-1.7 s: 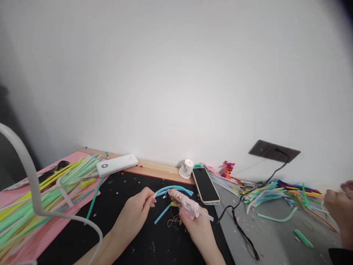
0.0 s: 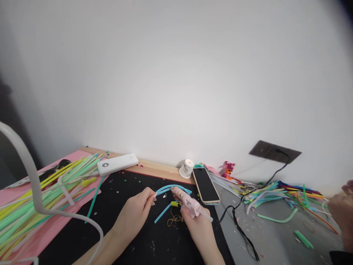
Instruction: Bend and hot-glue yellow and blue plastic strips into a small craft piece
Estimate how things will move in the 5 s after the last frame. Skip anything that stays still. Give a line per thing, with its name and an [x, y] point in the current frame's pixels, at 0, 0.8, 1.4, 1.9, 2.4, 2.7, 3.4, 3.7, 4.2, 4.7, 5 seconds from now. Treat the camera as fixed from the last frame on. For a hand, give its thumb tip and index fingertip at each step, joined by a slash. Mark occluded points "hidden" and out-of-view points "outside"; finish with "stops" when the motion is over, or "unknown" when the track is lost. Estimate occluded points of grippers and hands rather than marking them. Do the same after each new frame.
pink hot glue gun: [189, 203] [184, 206] [180, 211] [180, 211] [181, 211] [181, 210] [185, 207] [185, 206] [187, 204] stops
right hand: [185, 206]/[179, 199] [180, 210]/[180, 216] [178, 215]/[177, 220] [178, 215]/[177, 221] [177, 215]/[177, 220] [178, 215]/[177, 219] [180, 211]/[181, 217] [180, 211]/[181, 216] [182, 208]/[181, 212] [183, 208]/[179, 206] [183, 208]/[178, 202]

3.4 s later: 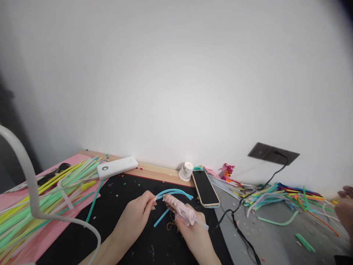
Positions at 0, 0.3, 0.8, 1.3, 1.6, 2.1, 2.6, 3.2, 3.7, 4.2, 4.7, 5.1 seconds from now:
pink hot glue gun: [184, 211] [184, 210] [187, 207] [188, 207] [188, 206] [189, 206] [190, 205] [192, 205] [203, 206] [242, 222] [237, 220] [243, 226]
long doubled blue strip: [173, 191] [172, 190] [172, 189] [171, 189] [171, 189] [171, 188] [170, 188] [166, 188] [166, 185] [165, 182] [171, 190] [176, 201]
left hand: [153, 198]/[155, 205] [152, 197]/[155, 203] [152, 197]/[154, 204] [151, 196]/[153, 203] [151, 196]/[152, 204] [151, 196]/[153, 203] [151, 196]/[152, 203] [148, 193]/[149, 199] [147, 192]/[147, 198] [148, 192]/[148, 197] [156, 195]/[154, 203] [159, 201]/[157, 209]
right hand: [179, 215]/[180, 221] [179, 214]/[180, 220] [181, 212]/[180, 215] [182, 211]/[179, 210] [183, 211]/[178, 206] [183, 209]/[178, 200] [183, 208]/[179, 196] [187, 208]/[183, 202] [194, 212]/[190, 214] [242, 230]/[236, 220] [241, 226]/[237, 213] [193, 212]/[187, 189]

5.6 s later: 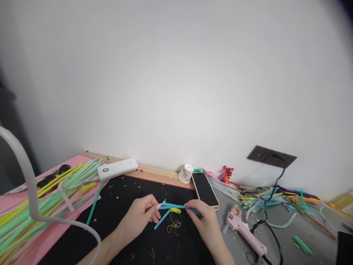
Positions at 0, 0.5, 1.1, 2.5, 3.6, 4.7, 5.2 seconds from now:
long doubled blue strip: [175, 206] [175, 206] [175, 206] [176, 209] [174, 208] [170, 212] [170, 211]
left hand: [161, 203]/[159, 211] [162, 205]/[160, 213] [161, 207]/[166, 207] [161, 210]/[164, 212] [161, 210]/[165, 207] [164, 217]/[168, 215] [164, 215]/[168, 214]

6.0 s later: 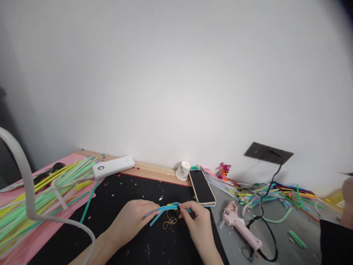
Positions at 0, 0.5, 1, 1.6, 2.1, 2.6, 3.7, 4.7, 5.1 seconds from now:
long doubled blue strip: [166, 208] [166, 208] [165, 210] [164, 211] [163, 213] [162, 214] [161, 216] [162, 218] [162, 213]
left hand: [159, 211]/[163, 212] [158, 210]/[163, 208] [158, 212]/[163, 212] [159, 213]/[163, 211] [159, 212]/[162, 217] [159, 215]/[162, 217] [160, 215]/[163, 219] [162, 215]/[163, 221] [161, 212]/[162, 218]
right hand: [183, 207]/[179, 210] [182, 207]/[178, 211] [179, 209]/[175, 214] [178, 211]/[173, 214] [174, 214]/[169, 217] [173, 215]/[167, 217] [171, 217]/[165, 220] [170, 218]/[164, 221] [173, 215]/[167, 217]

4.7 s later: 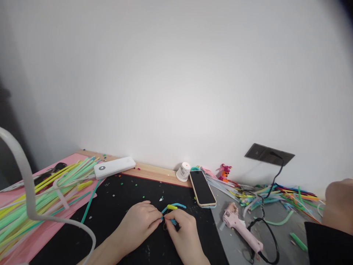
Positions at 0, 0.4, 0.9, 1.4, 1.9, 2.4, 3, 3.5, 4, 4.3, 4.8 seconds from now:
long doubled blue strip: [162, 219] [162, 214] [163, 212] [162, 210] [163, 209] [166, 206] stops
left hand: [162, 216]/[163, 222] [161, 213]/[163, 219] [160, 211]/[161, 217] [159, 209]/[158, 214] [158, 207]/[157, 212] [158, 207]/[159, 209] [158, 207]/[160, 209] [156, 206]/[161, 204] unknown
right hand: [170, 220]/[164, 222] [173, 216]/[167, 218] [175, 213]/[170, 216] [177, 212]/[172, 216] [179, 210]/[174, 214] [184, 207]/[179, 210] [187, 206]/[182, 208] [187, 205]/[183, 208] [187, 205]/[183, 207] [184, 206]/[180, 208] [183, 207]/[179, 209]

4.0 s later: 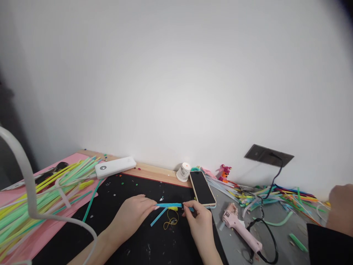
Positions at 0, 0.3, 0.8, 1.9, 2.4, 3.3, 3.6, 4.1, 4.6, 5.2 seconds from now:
long doubled blue strip: [169, 205] [167, 205] [167, 206] [163, 212] [162, 214] [153, 230] [156, 236] [159, 239] [154, 232] [153, 223]
right hand: [187, 205]/[183, 207] [184, 206]/[180, 208] [184, 206]/[180, 209] [176, 213]/[171, 216] [173, 216]/[168, 218] [172, 213]/[173, 214] [173, 215]/[176, 215] [172, 218]/[175, 220] [177, 212]/[177, 216] [193, 202]/[192, 211]

